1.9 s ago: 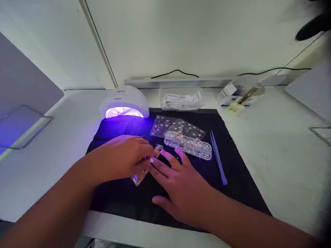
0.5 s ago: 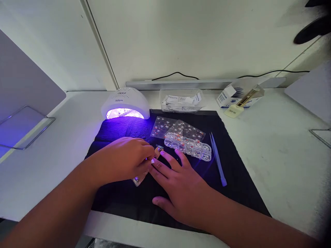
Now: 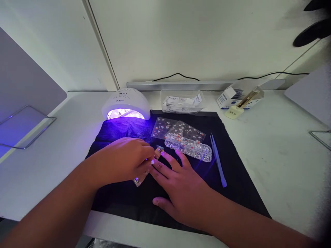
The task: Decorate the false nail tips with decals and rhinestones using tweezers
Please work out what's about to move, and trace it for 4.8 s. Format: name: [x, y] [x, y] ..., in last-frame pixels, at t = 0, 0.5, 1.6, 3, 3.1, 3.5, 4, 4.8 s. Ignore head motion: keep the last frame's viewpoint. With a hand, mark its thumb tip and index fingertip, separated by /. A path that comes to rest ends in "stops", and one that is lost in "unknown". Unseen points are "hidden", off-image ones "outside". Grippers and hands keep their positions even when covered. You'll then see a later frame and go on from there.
left hand: [150, 162]/[143, 168] [150, 163]/[143, 171] [145, 153]/[141, 158] [141, 169]/[138, 172] [141, 169]/[138, 173] [147, 173]/[142, 176] [142, 168]/[135, 173] [141, 169]/[136, 174]
right hand: [150, 198]/[145, 165] [150, 199]/[145, 165] [156, 205]/[151, 172] [147, 209]/[137, 171] [146, 208]/[136, 172] [141, 209]/[139, 174] stops

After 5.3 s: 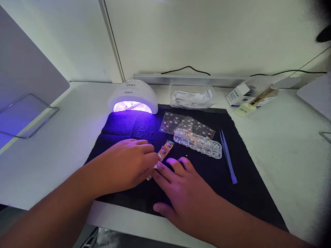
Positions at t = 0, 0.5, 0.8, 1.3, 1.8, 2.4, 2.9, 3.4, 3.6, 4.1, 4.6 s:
small white wipe: hidden [148, 161] [148, 172] hidden hidden hidden hidden hidden [145, 169] stops
left hand: [155, 167]/[149, 170] [145, 160]/[138, 167] [146, 169]/[139, 177] [148, 175]/[142, 179] [146, 172]/[140, 178] [144, 171]/[137, 178] [144, 174]/[139, 180] [145, 175]/[141, 180] [141, 166]/[133, 172] [146, 174]/[140, 181] [145, 166]/[136, 173]
right hand: [151, 203]/[147, 166] [156, 206]/[149, 168] [160, 218]/[156, 181] [150, 220]/[144, 178] stops

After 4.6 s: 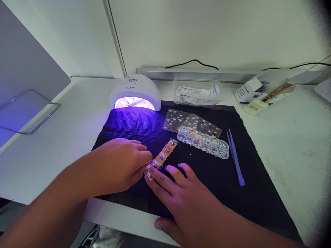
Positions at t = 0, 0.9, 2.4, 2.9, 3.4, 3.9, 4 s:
small white wipe: [148, 167] [149, 169] [146, 139] [147, 137] [145, 133] [145, 131] [144, 130]
left hand: [146, 165]/[138, 172] [147, 167]/[139, 173] [144, 137]/[143, 141] [147, 135]/[148, 137] [145, 132]/[145, 135] [146, 129]/[145, 132] [146, 128]/[144, 131]
right hand: [150, 220]/[144, 176] [151, 222]/[145, 177] [161, 222]/[161, 194] [168, 222]/[183, 221] [166, 218]/[185, 218] [165, 219]/[185, 217] [165, 220]/[182, 216]

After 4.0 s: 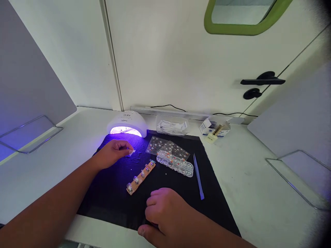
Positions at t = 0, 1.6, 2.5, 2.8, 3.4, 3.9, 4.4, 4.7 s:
small white wipe: [132, 152] hidden [151, 131] stops
right hand: [141, 234]/[156, 230] [139, 243]/[151, 232] [144, 224]/[160, 221] [147, 219]/[165, 218] [147, 219]/[165, 218] [147, 219]/[167, 218] [148, 220]/[167, 216] [147, 222]/[166, 220]

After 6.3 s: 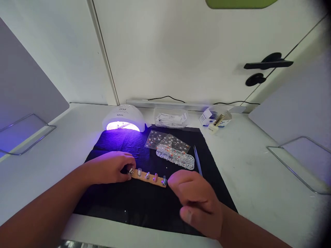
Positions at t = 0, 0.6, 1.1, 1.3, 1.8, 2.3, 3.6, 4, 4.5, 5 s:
blue tweezers: [198, 161] [198, 161] [198, 161] [198, 161] [198, 161] [198, 161] [198, 161] [198, 161] [198, 161] [203, 171]
left hand: [129, 176]/[131, 173] [128, 178]/[130, 172] [126, 183]/[130, 176] [124, 180]/[130, 177] [128, 152]/[125, 152] [129, 163]/[133, 163] [133, 165]/[135, 158] [133, 162]/[128, 163] [132, 150]/[115, 154] [131, 149]/[117, 154]
right hand: [176, 208]/[199, 208] [200, 146]/[203, 154] [174, 155]/[169, 158] [176, 152]/[174, 156] [178, 152]/[177, 154] [177, 153]/[176, 156] [181, 150]/[180, 154] [228, 136]/[228, 135] [203, 154]/[195, 151] [208, 162]/[197, 162]

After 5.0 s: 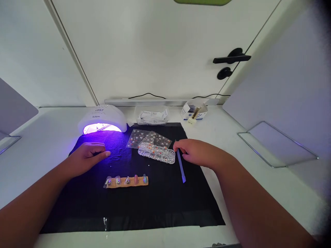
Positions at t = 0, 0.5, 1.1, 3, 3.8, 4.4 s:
blue tweezers: [180, 164] [184, 161] [223, 112] [217, 117] hidden [128, 169]
clear nail decal sheet: [140, 139] [140, 139] [140, 139] [138, 135] [116, 142] [123, 144]
left hand: [110, 152]/[95, 160] [109, 149]/[100, 157] [110, 149]/[102, 157] [131, 132]/[130, 129] [95, 151]/[104, 151] [114, 175]/[114, 156]
right hand: [187, 155]/[178, 156] [188, 148]/[185, 153] [202, 117]/[202, 121] [201, 115]/[200, 121] [155, 155]/[140, 155] [144, 172]/[132, 169]

